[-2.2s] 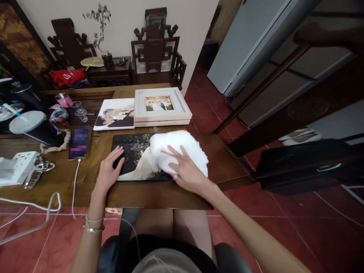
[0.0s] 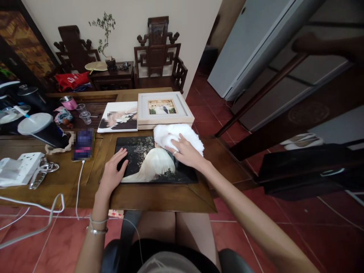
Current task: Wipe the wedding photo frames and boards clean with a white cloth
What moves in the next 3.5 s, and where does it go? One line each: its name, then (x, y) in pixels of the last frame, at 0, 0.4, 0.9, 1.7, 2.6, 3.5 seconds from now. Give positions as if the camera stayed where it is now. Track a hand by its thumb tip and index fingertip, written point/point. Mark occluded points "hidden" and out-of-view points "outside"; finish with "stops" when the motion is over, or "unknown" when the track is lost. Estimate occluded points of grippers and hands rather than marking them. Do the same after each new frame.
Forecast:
white fluffy cloth: (179, 140) (181, 180) (172, 142) (143, 159) (148, 140) (158, 143)
right hand: (167, 147)/(169, 151) (181, 204)/(178, 210) (159, 152)/(157, 155) (134, 186)/(126, 182) (139, 146)/(139, 147) (143, 150)/(141, 147)

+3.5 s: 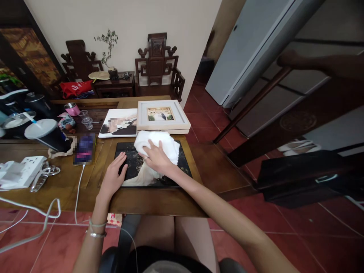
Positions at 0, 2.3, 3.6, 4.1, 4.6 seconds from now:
white fluffy cloth: (157, 148) (234, 153) (180, 167) (174, 153) (173, 154)
left hand: (127, 164)/(129, 155) (115, 165)/(118, 167) (124, 169)/(122, 158) (126, 166)/(125, 155) (125, 166)/(125, 154)
right hand: (142, 154)/(140, 152) (218, 177)/(222, 187) (183, 185)/(170, 186) (174, 171)/(163, 171) (173, 170)/(166, 172)

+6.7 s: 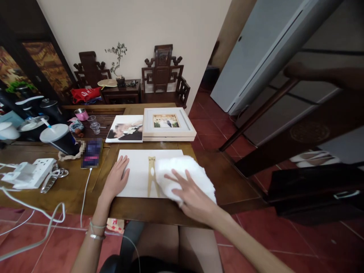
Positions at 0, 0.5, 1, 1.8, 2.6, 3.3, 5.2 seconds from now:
white fluffy cloth: (185, 178) (176, 157) (161, 177) (153, 170) (152, 157) (152, 158) hidden
right hand: (185, 204)/(175, 203) (164, 168)/(157, 164) (161, 197)/(150, 193) (151, 188)/(141, 184) (142, 172)/(136, 165) (141, 171)/(136, 165) unknown

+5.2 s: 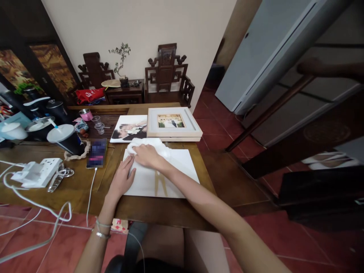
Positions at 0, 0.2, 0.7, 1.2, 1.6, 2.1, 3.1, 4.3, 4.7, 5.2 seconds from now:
white fluffy cloth: hidden (179, 152) (194, 191) (182, 155) (192, 183) (183, 157) (193, 182) (182, 159) (180, 183) (169, 157)

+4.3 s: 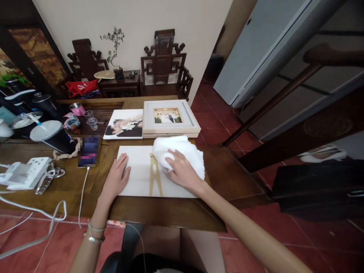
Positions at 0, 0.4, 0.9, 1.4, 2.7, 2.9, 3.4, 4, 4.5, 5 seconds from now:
white fluffy cloth: (179, 157) (177, 182) (165, 154) (163, 167) (159, 188) (156, 158) (148, 184) (136, 148) (147, 150) (175, 152)
left hand: (130, 168)/(130, 156) (130, 168)/(131, 156) (130, 168)/(130, 157) (130, 168)/(131, 156) (126, 168)/(130, 157) (127, 167)/(130, 157) (120, 164)/(122, 153) (129, 170)/(132, 159) stops
right hand: (170, 167)/(164, 167) (172, 205)/(161, 203) (156, 172)/(147, 167) (158, 186)/(146, 183) (148, 212)/(138, 207) (150, 180)/(141, 175) (139, 208)/(130, 202) (128, 155)/(123, 153) (135, 155)/(131, 154) (165, 157)/(159, 153)

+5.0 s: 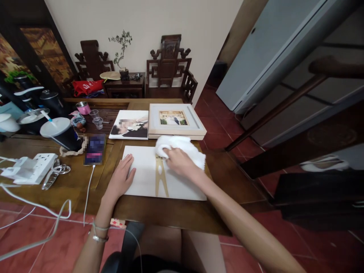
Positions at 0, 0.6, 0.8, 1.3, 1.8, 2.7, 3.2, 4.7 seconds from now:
white fluffy cloth: (180, 153) (189, 168) (183, 151) (195, 191) (187, 156) (186, 159) (187, 167) (162, 172)
right hand: (170, 158)/(164, 154) (195, 188)/(184, 189) (183, 161)/(176, 162) (204, 217)/(190, 217) (183, 174)/(173, 171) (182, 176)/(172, 173) (188, 182)/(172, 178) (157, 191)/(144, 186)

